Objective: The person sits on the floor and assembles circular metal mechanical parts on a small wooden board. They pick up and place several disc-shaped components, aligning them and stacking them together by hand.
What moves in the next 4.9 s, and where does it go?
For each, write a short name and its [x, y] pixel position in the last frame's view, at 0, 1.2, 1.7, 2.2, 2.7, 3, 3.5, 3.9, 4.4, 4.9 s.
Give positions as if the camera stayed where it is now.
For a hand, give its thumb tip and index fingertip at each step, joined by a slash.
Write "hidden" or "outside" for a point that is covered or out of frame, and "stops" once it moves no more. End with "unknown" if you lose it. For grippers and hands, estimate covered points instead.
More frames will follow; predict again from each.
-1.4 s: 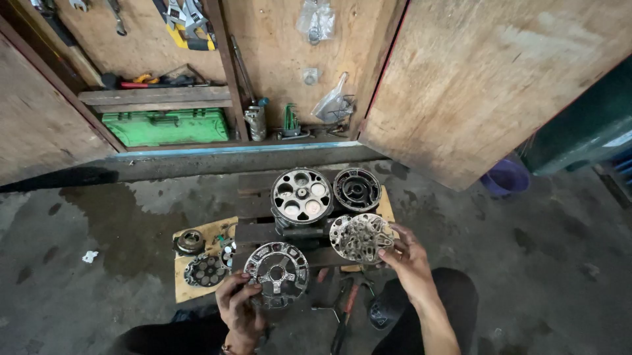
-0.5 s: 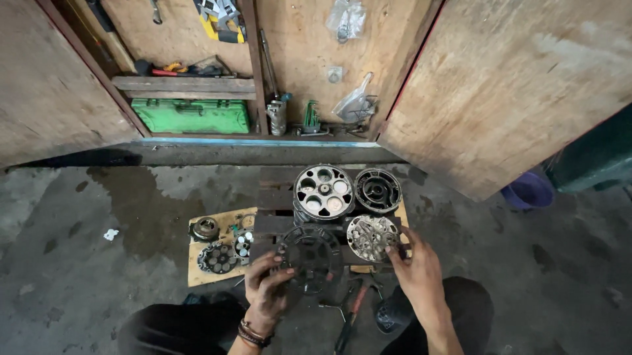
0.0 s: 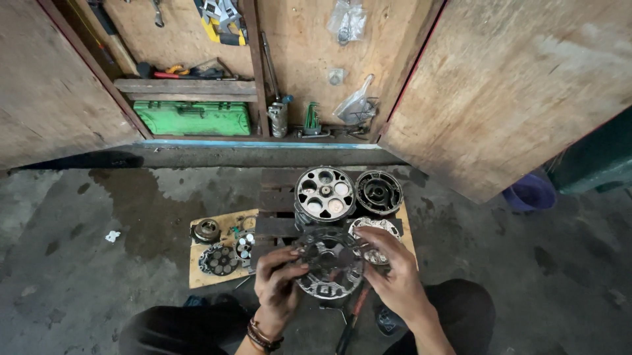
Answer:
thin black perforated gasket disc: [328, 262] [340, 233] [342, 246] [332, 224] [334, 202] [342, 183] [349, 170] [292, 169] [266, 213] [271, 220]
left hand: [306, 272]/[305, 268] [312, 246]/[310, 234] [311, 258]/[317, 240] [300, 234]/[302, 206] [303, 212]/[304, 187] [317, 192]/[310, 169] [323, 177]/[314, 153] [266, 186]/[256, 166] [242, 232]/[236, 216] [249, 236]/[246, 222]
right hand: [351, 264]/[355, 232] [365, 246]/[364, 243] [372, 249]/[368, 231] [370, 229]/[364, 211] [363, 205]/[367, 187] [370, 186]/[376, 163] [382, 174]/[380, 156] [392, 230]/[408, 224] [378, 242]/[396, 243] [386, 244]/[391, 244]

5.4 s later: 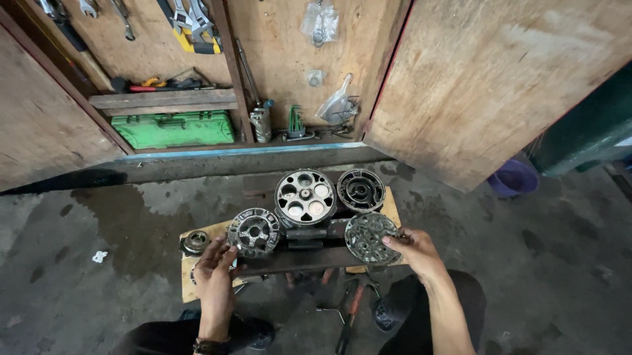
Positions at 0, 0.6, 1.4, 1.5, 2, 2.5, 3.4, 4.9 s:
thin black perforated gasket disc: [255, 232] [258, 240] [254, 240] [251, 238] [250, 225] [275, 209] [304, 199] [304, 197]
round silver valve plate: [373, 239] [381, 235] [369, 238] [369, 239] [363, 239] [361, 244] [356, 246] [356, 246]
left hand: [230, 250]/[226, 236] [236, 252]/[232, 239] [231, 253]/[226, 241] [227, 253]/[222, 240] [221, 244]/[215, 225] [250, 226]/[241, 204] [275, 201]/[268, 178] [281, 215]/[274, 191]
right hand: [386, 242]/[386, 240] [398, 239]/[399, 244] [383, 243]/[384, 242] [382, 243]/[383, 244] [376, 242]/[381, 240] [372, 246]/[386, 249] [329, 193]/[330, 188] [329, 196]/[334, 187]

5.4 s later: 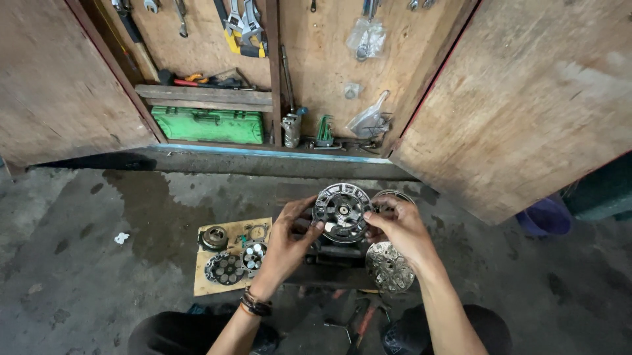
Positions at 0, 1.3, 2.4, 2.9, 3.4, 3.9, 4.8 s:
right hand: [366, 214]/[370, 202] [365, 224]/[366, 200] [378, 214]/[371, 204] [373, 219]/[370, 207] stops

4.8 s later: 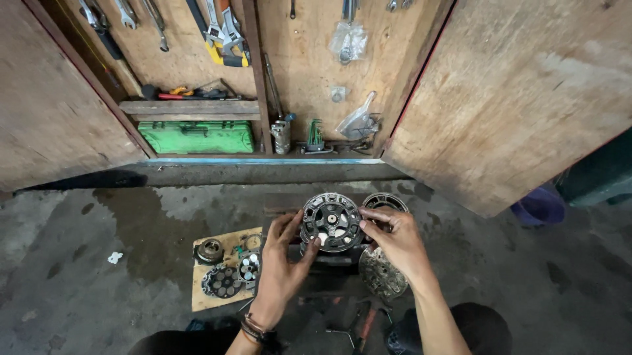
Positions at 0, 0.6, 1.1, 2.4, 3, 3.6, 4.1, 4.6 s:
thin black perforated gasket disc: [332, 220] [334, 219] [335, 219] [335, 222] [334, 220] [336, 212] [332, 197] [337, 204]
left hand: [317, 242]/[303, 213] [320, 240]/[305, 211] [322, 243]/[307, 210] [309, 242]/[308, 214] [313, 211]/[310, 207] [309, 206]/[310, 205] [306, 199]/[303, 195] [310, 209]/[306, 203]
right hand: [363, 226]/[358, 212] [366, 225]/[362, 210] [366, 226]/[363, 211] [364, 221]/[360, 212] [362, 207]/[365, 214] [360, 193]/[359, 199] [358, 166]/[356, 169] [353, 211]/[352, 193]

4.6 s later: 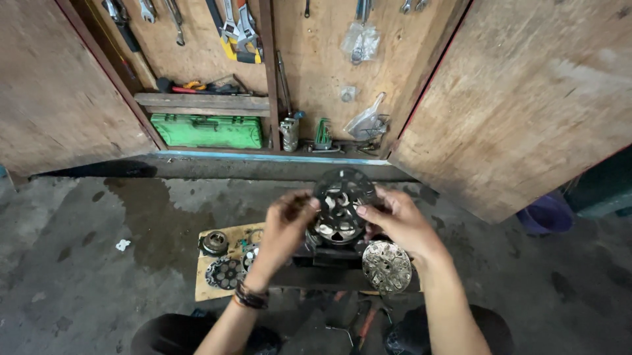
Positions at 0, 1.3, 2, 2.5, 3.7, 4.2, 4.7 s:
thin black perforated gasket disc: [344, 199] [338, 216] stops
left hand: [318, 203]/[314, 197] [310, 214]/[309, 209] stops
right hand: [360, 207]/[359, 191] [357, 208]/[357, 192] [358, 211]/[362, 199] [365, 211]/[364, 196] [367, 213]/[365, 202] [366, 219]/[364, 207] [364, 220]/[362, 207]

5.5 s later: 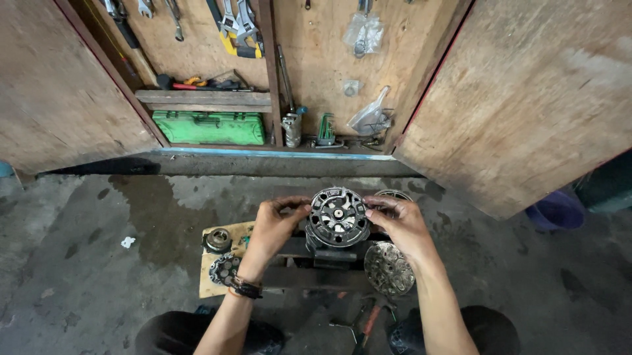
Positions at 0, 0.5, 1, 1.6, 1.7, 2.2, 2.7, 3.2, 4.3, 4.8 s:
left hand: [311, 211]/[309, 204] [310, 210]/[310, 205] [313, 208]/[310, 196] [313, 211]/[317, 201] [310, 210]/[316, 199] [332, 223]/[318, 194] [320, 219]/[313, 193] [287, 227]/[290, 208] [283, 229]/[290, 214] [285, 230]/[292, 215]
right hand: [365, 217]/[366, 202] [365, 217]/[366, 204] [365, 212]/[368, 196] [365, 216]/[367, 204] [366, 214]/[368, 203] [351, 228]/[367, 201] [374, 216]/[377, 203] [379, 280]/[411, 244] [383, 302]/[402, 252] [385, 301]/[406, 249]

